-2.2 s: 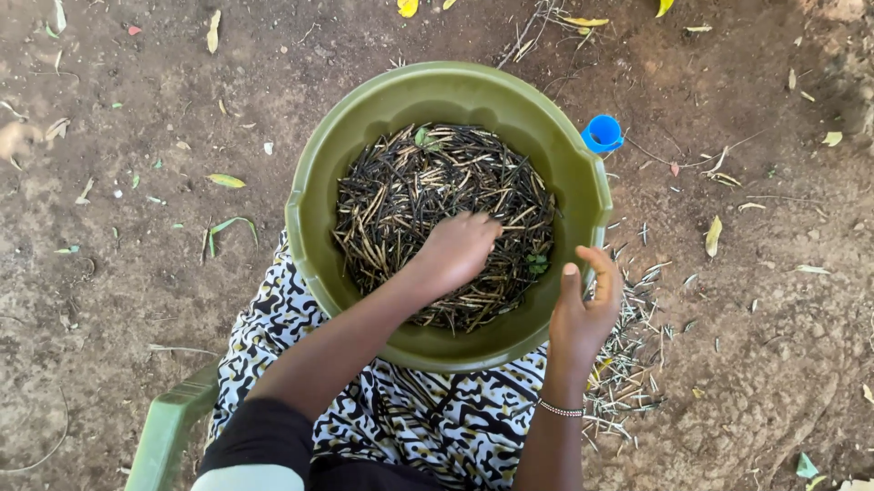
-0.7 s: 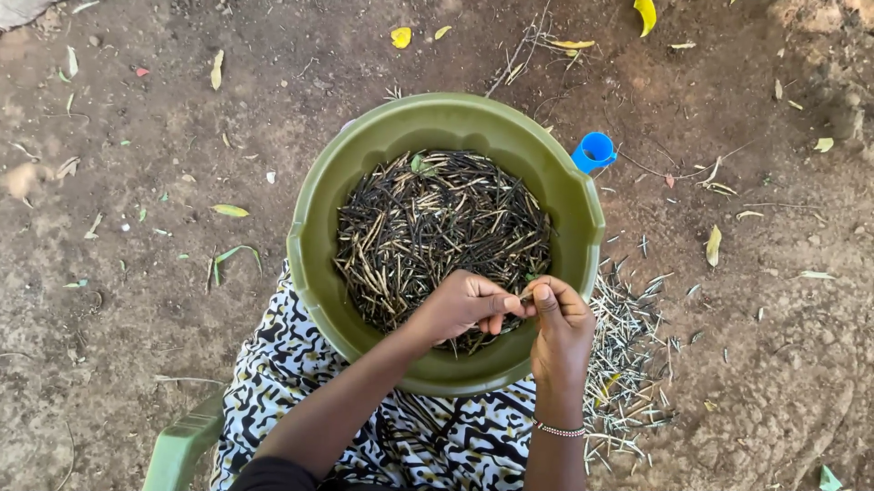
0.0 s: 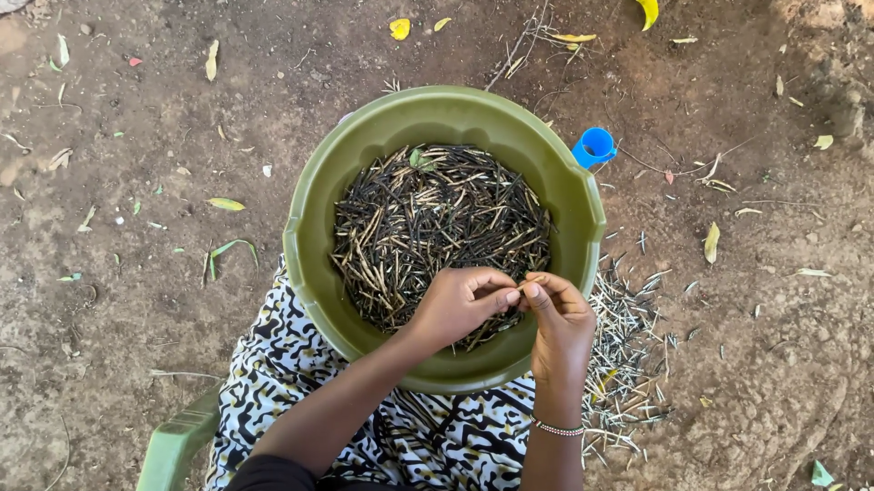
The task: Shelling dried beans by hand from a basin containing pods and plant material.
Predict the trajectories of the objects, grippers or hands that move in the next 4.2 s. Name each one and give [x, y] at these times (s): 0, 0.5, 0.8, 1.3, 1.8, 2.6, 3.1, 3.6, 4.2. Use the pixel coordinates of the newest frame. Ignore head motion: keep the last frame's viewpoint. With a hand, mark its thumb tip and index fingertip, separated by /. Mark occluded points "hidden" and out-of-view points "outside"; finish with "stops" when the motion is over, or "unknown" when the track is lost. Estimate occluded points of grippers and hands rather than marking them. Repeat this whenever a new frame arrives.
tan dried bean pod: [520, 288] [517, 285] [515, 284] [515, 275] [515, 289] [517, 280] [540, 322] hidden hidden
left hand: [514, 293]/[520, 288] [508, 280]/[514, 297] [507, 279]/[511, 297] [496, 270]/[496, 287] [504, 270]/[501, 287] [504, 272]/[512, 279] [512, 293]/[518, 286] [480, 318]/[478, 321] [464, 332]/[458, 341]
right hand: [528, 282]/[530, 273] [523, 282]/[527, 274] [523, 282]/[527, 273] [516, 282]/[521, 270] [550, 281]/[530, 260] [532, 280]/[524, 272] [578, 278]/[566, 277] [565, 281]/[553, 278] [562, 280]/[552, 277]

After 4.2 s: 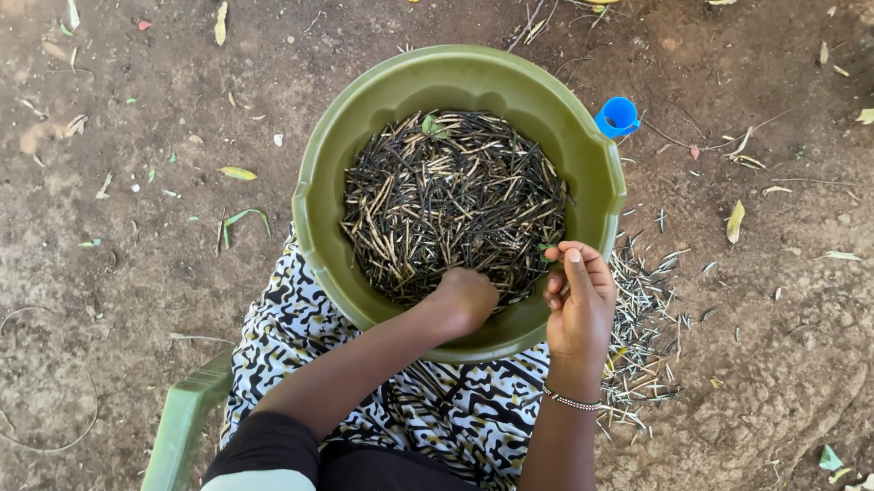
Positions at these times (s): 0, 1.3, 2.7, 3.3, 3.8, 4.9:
pale dried bean pod: hidden hidden [498, 263] [504, 264] [495, 254] [530, 244]
left hand: [473, 305]/[466, 313] [393, 259]/[399, 262] [488, 260]/[492, 255] [490, 265]/[491, 279] [481, 253]/[472, 271] [482, 265]/[497, 258]
right hand: [575, 252]/[565, 248] [569, 266]/[583, 251] [509, 260]/[515, 255] [502, 261]/[509, 255] [500, 263]/[505, 255] [536, 253]/[534, 247]

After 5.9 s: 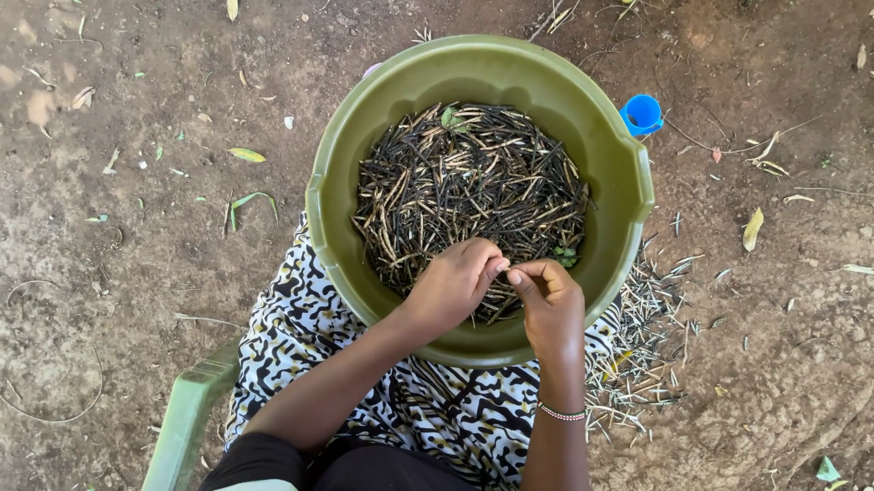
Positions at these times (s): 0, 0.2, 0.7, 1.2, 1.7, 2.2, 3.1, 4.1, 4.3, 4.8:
dark dried bean pod: hidden hidden hidden hidden hidden hidden hidden hidden [514, 225] [541, 268]
left hand: [503, 259]/[497, 264] [499, 257]/[496, 264] [499, 260]/[501, 270] [503, 261]/[498, 275] [498, 255]/[492, 269] [493, 245]/[495, 267] [492, 259]/[509, 255] [498, 236]/[505, 234] [510, 241]/[508, 234] [531, 278]/[532, 265]
right hand: [510, 267]/[510, 270] [518, 264]/[511, 267] [513, 265]/[509, 264] [499, 273]/[508, 259] [537, 260]/[525, 245] [515, 266]/[521, 256] [684, 289]/[710, 286] [648, 279]/[663, 269] [601, 272]/[603, 257] [554, 262]/[555, 258]

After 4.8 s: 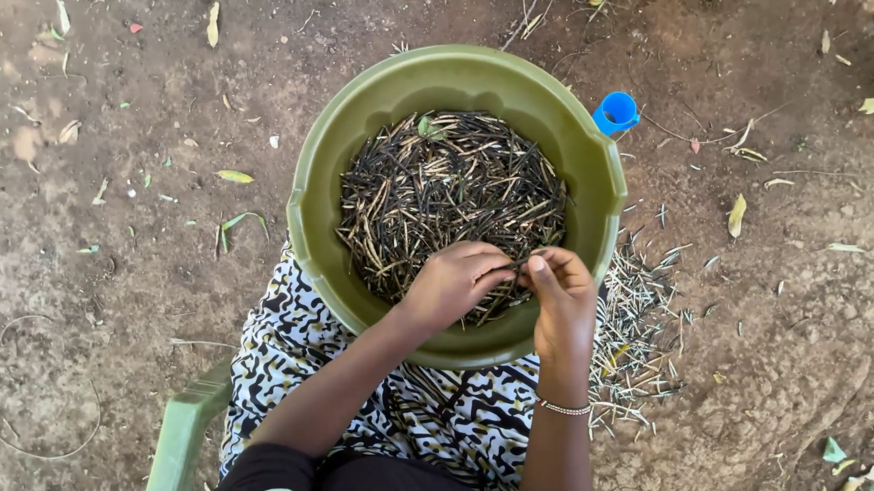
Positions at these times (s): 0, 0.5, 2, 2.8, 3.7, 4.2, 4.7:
dark dried bean pod: [520, 266] [525, 275] [520, 262] [520, 260] [527, 270] [607, 279] hidden
left hand: [511, 276]/[512, 264] [518, 286]/[517, 294] [502, 269]/[506, 270] [501, 266]/[497, 268] [507, 278]/[510, 250] [487, 274]/[500, 253] [472, 265]/[474, 259]
right hand: [532, 258]/[533, 255] [531, 263]/[534, 255] [517, 267]/[514, 252] [531, 265]/[516, 250] [543, 260]/[542, 255] [601, 261]/[596, 253] [618, 269]/[639, 258]

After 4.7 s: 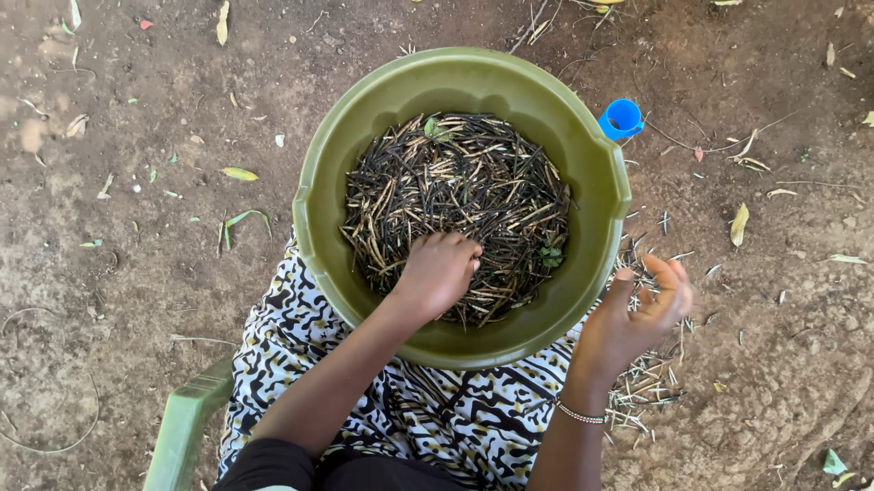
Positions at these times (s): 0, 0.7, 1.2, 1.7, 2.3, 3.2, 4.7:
left hand: [475, 266]/[477, 260] [472, 264]/[478, 266] [520, 281]/[522, 273] [517, 291]/[517, 294] [514, 266]/[519, 267] [512, 264]/[517, 276] [487, 222]/[501, 236]
right hand: [621, 271]/[642, 260] [561, 271]/[556, 256] [529, 267]/[527, 262] [533, 276]/[521, 279] [535, 268]/[533, 258] [527, 261]/[524, 250] [542, 266]/[535, 255]

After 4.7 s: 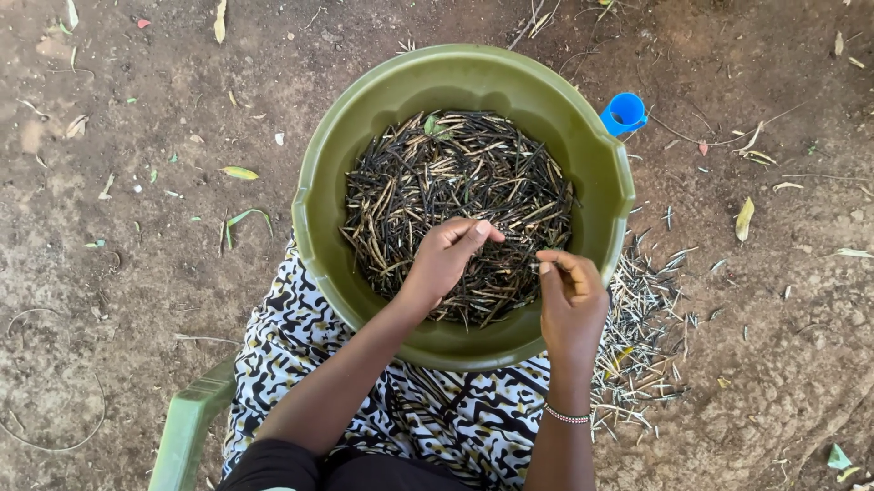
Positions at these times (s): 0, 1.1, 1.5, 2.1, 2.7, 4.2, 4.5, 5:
long curved yellowish bean pods: hidden hidden hidden hidden [478, 270] [498, 254] [491, 253] [497, 257]
left hand: [488, 222]/[503, 236] [491, 308]/[480, 319] [491, 318]/[476, 316] [452, 297]/[451, 304] [453, 268]/[464, 276] [486, 272]/[481, 283] [482, 270]/[479, 283] [476, 257]/[478, 270]
right hand: [545, 265]/[538, 255] [670, 286]/[698, 277] [526, 298]/[530, 276] [520, 304]/[509, 302] [498, 307]/[496, 308] [497, 257]/[491, 259] [486, 265]/[485, 259] [494, 260]/[488, 270]

